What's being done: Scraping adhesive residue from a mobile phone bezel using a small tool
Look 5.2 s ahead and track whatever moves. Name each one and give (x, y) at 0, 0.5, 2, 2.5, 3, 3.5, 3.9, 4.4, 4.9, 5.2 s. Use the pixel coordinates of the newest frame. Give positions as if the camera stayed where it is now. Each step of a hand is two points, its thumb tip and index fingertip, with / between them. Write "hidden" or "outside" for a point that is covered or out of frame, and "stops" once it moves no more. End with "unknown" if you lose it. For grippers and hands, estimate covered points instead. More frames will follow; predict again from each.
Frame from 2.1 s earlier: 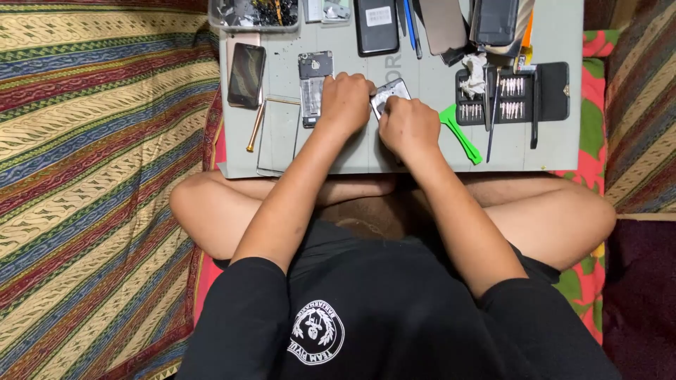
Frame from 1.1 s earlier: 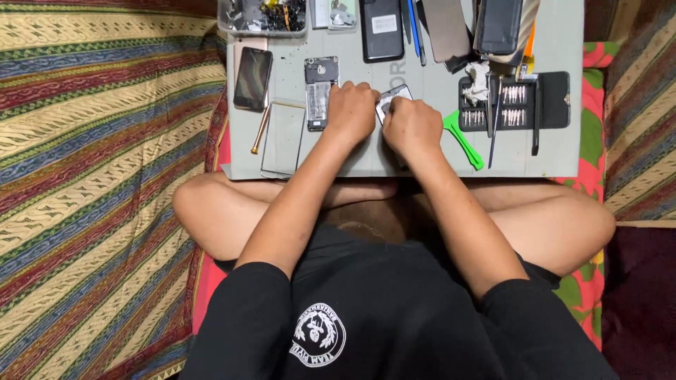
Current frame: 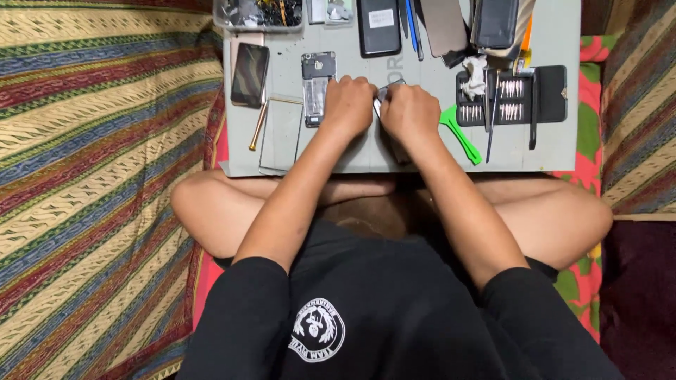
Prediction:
small flat metal scraper: (383, 95) (420, 109) (404, 103) (404, 102) (401, 111) (402, 105) (402, 103) (400, 108) (403, 110) (406, 111)
left hand: (360, 99)/(371, 99) (377, 117)/(373, 94) (374, 107)/(371, 91) (373, 105)/(372, 90) (372, 101)/(372, 90) (367, 101)/(370, 91) (368, 100)/(370, 91) (385, 121)/(380, 94) (389, 133)/(385, 124) (386, 141)/(391, 100)
right hand: (390, 102)/(392, 104) (419, 118)/(418, 101) (407, 110)/(405, 105) (407, 110)/(404, 105) (406, 120)/(405, 116) (405, 113)/(404, 111) (404, 109)/(404, 106) (399, 119)/(403, 104) (402, 117)/(405, 100) (404, 116)/(407, 100)

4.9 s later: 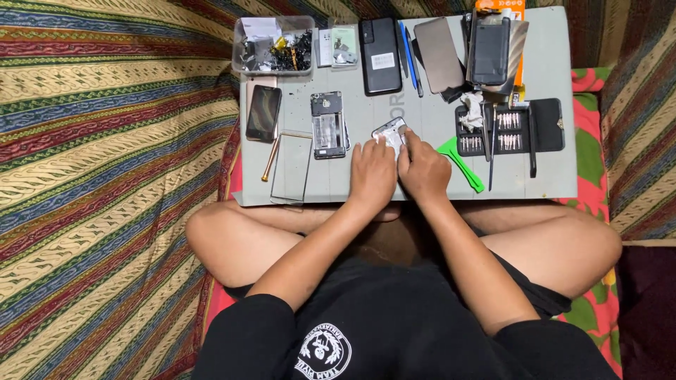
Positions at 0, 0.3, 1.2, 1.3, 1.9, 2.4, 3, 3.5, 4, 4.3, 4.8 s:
small flat metal scraper: (406, 140) (408, 142) (409, 141) (408, 142) (412, 134) (399, 142) (392, 135) (393, 138) (396, 137) (417, 137) (421, 142)
left hand: (393, 162)/(389, 154) (390, 169)/(394, 131) (405, 152)/(393, 127) (394, 133)/(368, 68) (398, 159)/(394, 133) (391, 169)/(382, 128) (389, 168)/(376, 127) (392, 168)/(376, 126) (393, 173)/(380, 130) (396, 165)/(390, 132) (399, 165)/(397, 140)
right hand: (405, 146)/(407, 132) (407, 146)/(409, 131) (405, 147)/(409, 133) (407, 147)/(410, 134) (410, 142)/(414, 128) (400, 151)/(399, 142) (393, 141)/(396, 142) (397, 145)/(399, 144) (397, 144)/(396, 136) (419, 153)/(418, 127) (418, 150)/(420, 131)

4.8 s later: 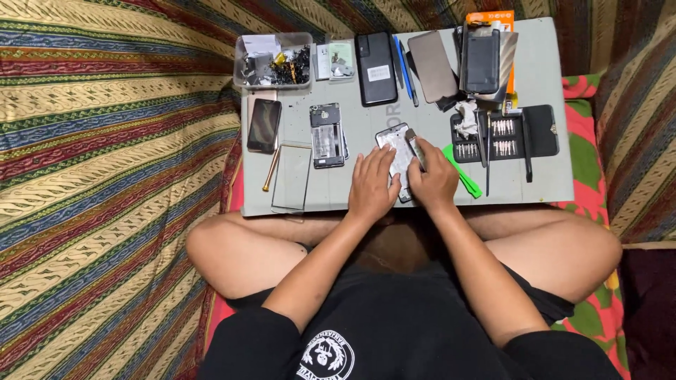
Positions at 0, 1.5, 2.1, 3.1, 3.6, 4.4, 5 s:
phone bezel with gray metal plate: (400, 163) (379, 147) (377, 142) (375, 152) (375, 152) (390, 158) (392, 161)
small flat metal scraper: (417, 151) (429, 139) (435, 141) (429, 150) (414, 145) (420, 167) (409, 157)
left hand: (397, 174)/(394, 149) (357, 136)/(366, 147) (352, 132)/(364, 136) (365, 136)/(370, 139) (378, 141)/(368, 134) (396, 147)/(380, 137) (392, 152)/(386, 131)
right hand: (415, 159)/(416, 140) (434, 135)/(434, 133) (432, 149)/(439, 139) (436, 146)/(438, 144) (419, 153)/(426, 150) (411, 173)/(413, 153) (414, 167)/(410, 160)

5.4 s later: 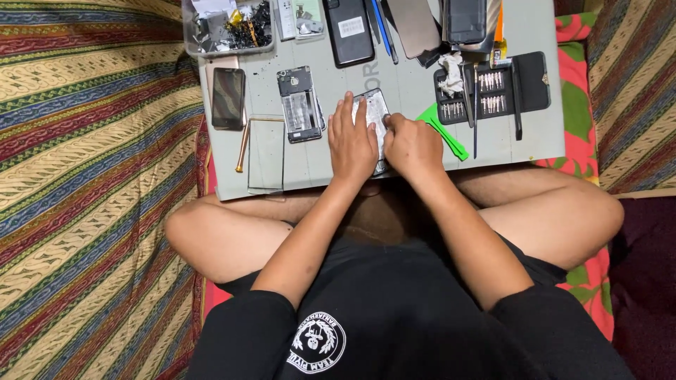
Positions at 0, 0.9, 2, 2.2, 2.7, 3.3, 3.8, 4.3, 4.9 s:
small flat metal scraper: (389, 123) (388, 129) (384, 119) (385, 115) (385, 116) (383, 113) (384, 118) (384, 110) (383, 117)
right hand: (394, 131)/(389, 126) (394, 140)/(391, 133) (391, 121)/(388, 121) (390, 118)/(387, 116) (392, 117)/(389, 118) (390, 114)/(388, 114) (393, 118)/(389, 119) (387, 114)/(386, 113) (389, 121)/(387, 119)

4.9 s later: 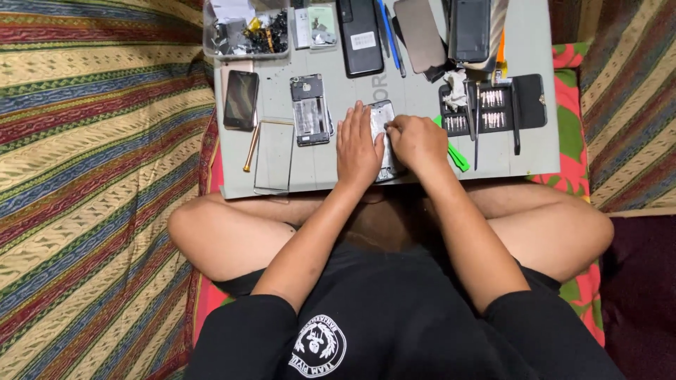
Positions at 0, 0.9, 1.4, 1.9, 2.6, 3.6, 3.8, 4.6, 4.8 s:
small flat metal scraper: (389, 127) (390, 128) (390, 126) (388, 122) (390, 131) (383, 122) (379, 122) (405, 120) (404, 119)
left hand: (381, 134)/(369, 109) (381, 136)/(367, 110) (381, 136)/(367, 110) (380, 136)/(367, 113) (380, 138)/(368, 115) (379, 139)/(376, 124) (379, 140)/(378, 124) (381, 138)/(377, 108) (382, 138)/(376, 110)
right hand: (394, 130)/(392, 128) (394, 132)/(394, 130) (393, 132)/(396, 129) (390, 127)/(389, 123) (391, 135)/(389, 124) (391, 127)/(385, 122) (384, 126)/(381, 118) (397, 119)/(402, 104) (397, 119)/(403, 105)

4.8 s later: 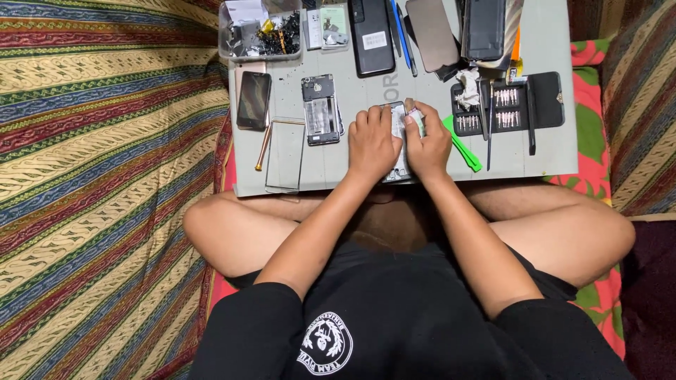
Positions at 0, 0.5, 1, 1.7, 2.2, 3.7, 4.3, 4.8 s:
small flat metal scraper: (415, 117) (415, 118) (393, 120) (389, 120) stops
left hand: (393, 136)/(387, 108) (394, 130)/(389, 112) (389, 147)/(385, 141) stops
right hand: (408, 118)/(414, 103) (411, 122)/(414, 108) (398, 127)/(394, 114) (394, 126)/(396, 125) (393, 124)/(394, 124) (391, 127)/(387, 122) stops

